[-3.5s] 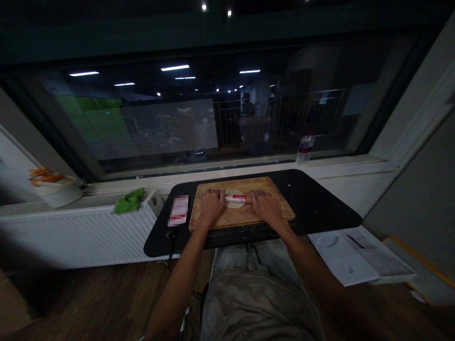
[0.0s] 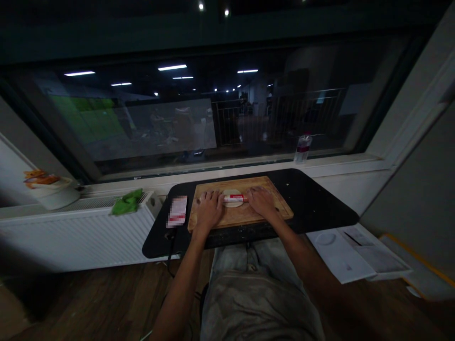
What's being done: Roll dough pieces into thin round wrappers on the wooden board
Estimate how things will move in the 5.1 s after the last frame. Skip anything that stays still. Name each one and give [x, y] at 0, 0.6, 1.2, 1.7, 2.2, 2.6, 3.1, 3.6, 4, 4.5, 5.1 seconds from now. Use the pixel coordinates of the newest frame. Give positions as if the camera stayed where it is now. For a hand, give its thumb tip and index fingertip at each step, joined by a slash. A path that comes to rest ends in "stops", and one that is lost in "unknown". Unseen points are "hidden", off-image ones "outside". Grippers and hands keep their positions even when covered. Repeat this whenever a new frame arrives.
wooden rolling pin with red and white label: [232, 198] [234, 198] [233, 197] [233, 193] [232, 191] [231, 189] [231, 190] [232, 195] [233, 201] [233, 200] [231, 194]
left hand: [222, 197]/[220, 191] [224, 199]/[221, 192] [227, 200]/[222, 190] [228, 197]/[221, 189] [228, 194]/[221, 188] [228, 191]/[220, 186] [226, 193]/[220, 187] [225, 199]/[219, 192] [226, 206]/[220, 199] [225, 205]/[221, 194] [225, 197]/[221, 191]
right hand: [249, 191]/[249, 195] [245, 197]/[244, 196] [238, 197]/[240, 192] [232, 195]/[240, 187] [233, 192]/[237, 185] [231, 189]/[236, 182] [235, 192]/[238, 184] [240, 198]/[241, 189] [242, 206]/[241, 195] [239, 204]/[240, 195] [237, 196]/[238, 189]

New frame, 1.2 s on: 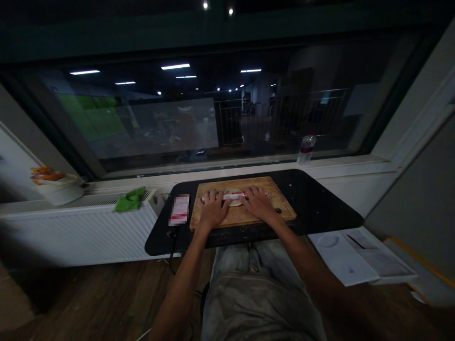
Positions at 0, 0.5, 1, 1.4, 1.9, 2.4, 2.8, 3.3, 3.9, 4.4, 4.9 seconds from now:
wooden rolling pin with red and white label: [235, 196] [235, 192] [234, 191] [233, 188] [233, 189] [234, 194] [235, 200] [235, 199] [233, 194] [232, 188] [232, 187]
left hand: [228, 199]/[224, 189] [230, 196]/[223, 188] [230, 193]/[223, 187] [229, 190]/[222, 185] [228, 192]/[222, 186] [227, 198]/[221, 191] [228, 205]/[222, 198] [227, 204]/[223, 193] [227, 196]/[223, 190] [226, 188]/[222, 186] [227, 188]/[220, 186]
right hand: [240, 196]/[242, 191] [234, 194]/[242, 187] [235, 191]/[239, 184] [233, 188]/[238, 181] [237, 191]/[240, 183] [242, 197]/[243, 188] [243, 205]/[243, 194] [241, 203]/[242, 194] [239, 196]/[240, 189] [236, 188]/[239, 183] [235, 188]/[238, 182]

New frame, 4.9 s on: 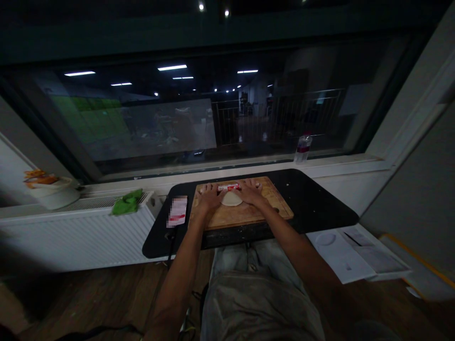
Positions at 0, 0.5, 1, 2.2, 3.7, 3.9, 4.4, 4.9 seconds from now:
wooden rolling pin with red and white label: [230, 188] [230, 191] [232, 198] [232, 197] [231, 188] [231, 189] [231, 193] [232, 197]
left hand: [225, 189]/[218, 187] [225, 195]/[219, 189] [225, 203]/[221, 195] [226, 200]/[223, 193] [226, 191]/[220, 186] [225, 192]/[219, 187] [223, 196]/[219, 189] [223, 200]/[219, 195]
right hand: [232, 188]/[236, 182] [235, 194]/[237, 185] [236, 204]/[238, 192] [235, 197]/[236, 189] [235, 190]/[238, 181] [236, 191]/[238, 182] [239, 195]/[239, 186] [241, 202]/[240, 191]

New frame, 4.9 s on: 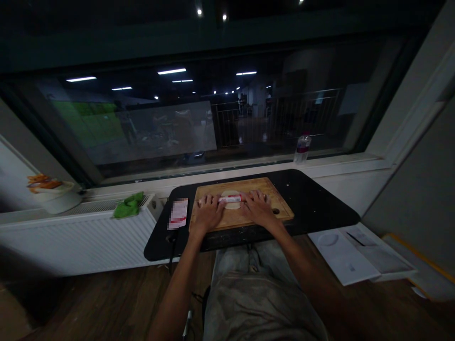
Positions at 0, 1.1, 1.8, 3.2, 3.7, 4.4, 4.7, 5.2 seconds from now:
right hand: [242, 203]/[240, 193] [234, 196]/[238, 190] [229, 184]/[232, 185] [245, 194]/[241, 190] [248, 205]/[242, 196] [245, 192]/[242, 192] [243, 187]/[241, 190] [238, 181]/[239, 184]

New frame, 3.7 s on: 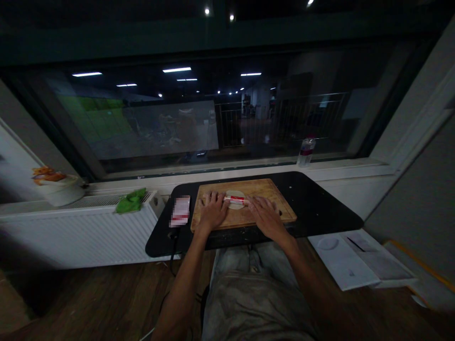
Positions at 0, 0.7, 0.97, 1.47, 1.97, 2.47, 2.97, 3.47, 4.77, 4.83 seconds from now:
right hand: [250, 205]/[244, 197] [247, 192]/[244, 192] [245, 188]/[243, 191] [241, 181]/[241, 184] unknown

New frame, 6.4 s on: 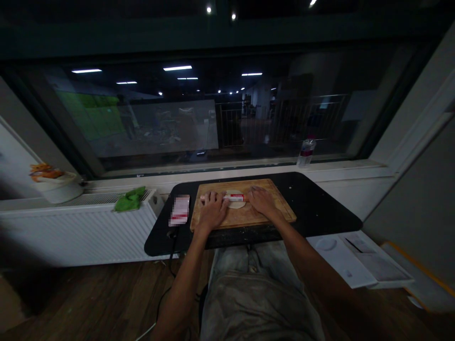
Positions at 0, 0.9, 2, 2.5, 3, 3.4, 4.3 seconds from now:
right hand: [249, 192]/[249, 193] [250, 202]/[250, 196] [249, 192]/[250, 196] [246, 187]/[246, 189] [248, 189]/[246, 189] [250, 193]/[249, 194] [252, 205]/[252, 196]

